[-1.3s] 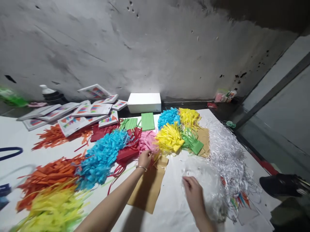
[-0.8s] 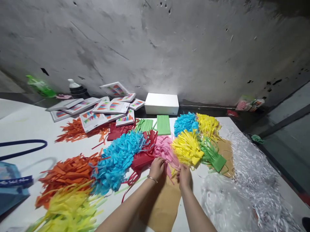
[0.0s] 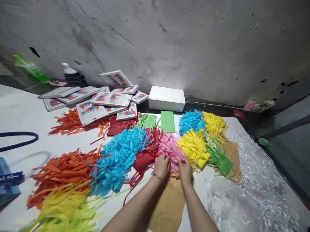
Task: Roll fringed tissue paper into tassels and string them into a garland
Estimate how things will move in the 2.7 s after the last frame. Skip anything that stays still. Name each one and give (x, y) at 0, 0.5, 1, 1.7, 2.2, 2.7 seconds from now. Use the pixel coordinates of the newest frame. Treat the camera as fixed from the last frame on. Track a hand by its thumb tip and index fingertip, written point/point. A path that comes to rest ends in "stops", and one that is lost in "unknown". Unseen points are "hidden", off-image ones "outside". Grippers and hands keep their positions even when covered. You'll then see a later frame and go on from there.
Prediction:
pink fringed tissue paper sheet: (171, 151) (173, 149) (174, 150) (174, 148) (185, 174) outside
left hand: (171, 161)/(172, 160) (179, 162)/(178, 161) (179, 161)/(178, 158) (180, 159)/(178, 156) (169, 148)/(169, 148) outside/(211, 216)
right hand: (179, 159)/(179, 162) (185, 162)/(184, 165) unknown

